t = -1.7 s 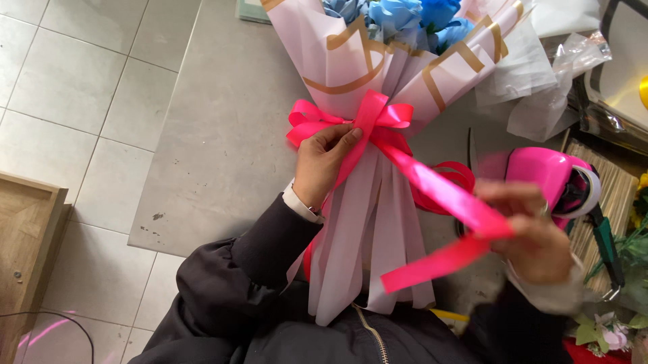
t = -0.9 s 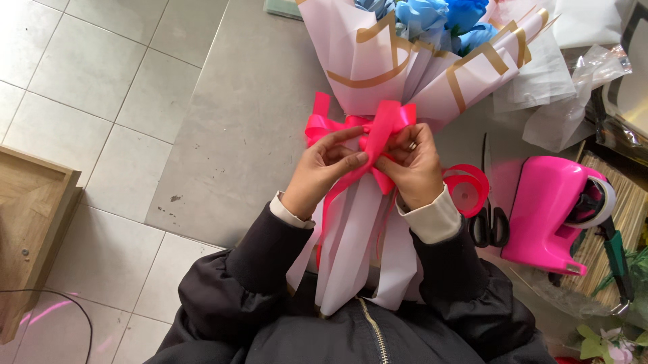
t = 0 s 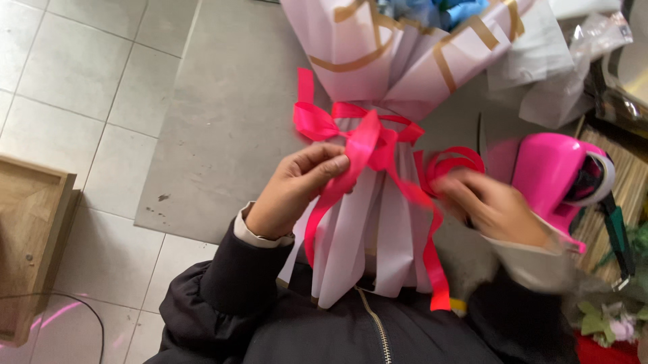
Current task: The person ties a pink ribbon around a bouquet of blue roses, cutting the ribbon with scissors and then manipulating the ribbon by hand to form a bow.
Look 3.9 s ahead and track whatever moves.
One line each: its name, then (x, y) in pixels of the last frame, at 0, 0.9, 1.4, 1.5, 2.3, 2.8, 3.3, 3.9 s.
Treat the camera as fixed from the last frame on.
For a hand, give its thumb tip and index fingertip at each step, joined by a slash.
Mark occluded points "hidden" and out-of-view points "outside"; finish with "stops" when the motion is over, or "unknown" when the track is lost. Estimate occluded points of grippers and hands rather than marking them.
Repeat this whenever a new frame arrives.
pink satin ribbon: (369, 142) (394, 117) (399, 119) (392, 121) (387, 131) (385, 127) (388, 126) (382, 126)
left hand: (344, 161)/(350, 158) (380, 122)/(378, 118) (391, 118)/(393, 118) (389, 123)/(390, 120) (376, 154)/(374, 149) (373, 151)/(375, 145) (371, 151)/(378, 142) (374, 145)/(371, 138)
right hand: (442, 192)/(436, 190) (427, 233)/(423, 225) (417, 153)/(413, 142) (397, 152)/(398, 140) (390, 148)/(412, 111) (390, 148)/(408, 116) (388, 149)/(412, 120) (386, 143)/(393, 125)

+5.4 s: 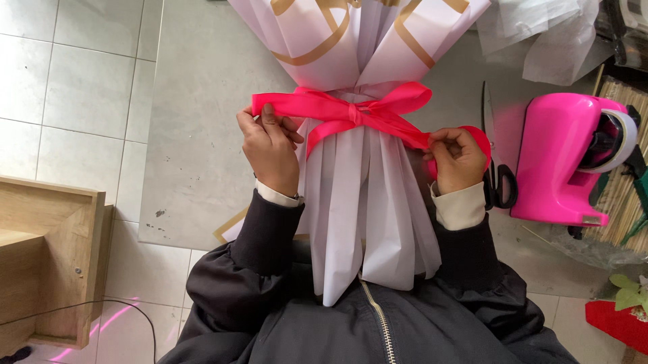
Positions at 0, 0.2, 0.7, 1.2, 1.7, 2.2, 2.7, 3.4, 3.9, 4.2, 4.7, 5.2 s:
pink satin ribbon: (354, 114) (356, 112) (360, 106) (362, 107) (348, 109) (348, 113) (355, 114) (354, 113) (358, 117) (353, 111) (339, 113) (353, 114)
left hand: (263, 107)/(268, 109) (267, 111)/(256, 111) (362, 118)/(362, 108) (360, 116)/(357, 106) (324, 135)/(314, 129) (309, 136)/(292, 137) (298, 110)/(298, 131) (290, 109)/(294, 129) (281, 121)/(284, 144) (326, 150)/(306, 138) (306, 173)/(302, 176) (302, 181)/(284, 174)
right hand: (431, 142)/(433, 137) (430, 141)/(432, 136) (386, 125)/(399, 114) (432, 175)/(452, 160) (349, 115)/(344, 106) (396, 110)/(393, 99) (427, 113)/(434, 115) (412, 123)/(425, 128) (424, 129)/(439, 132) (413, 127)/(427, 123) (342, 110)/(344, 111) (390, 117)/(394, 103)

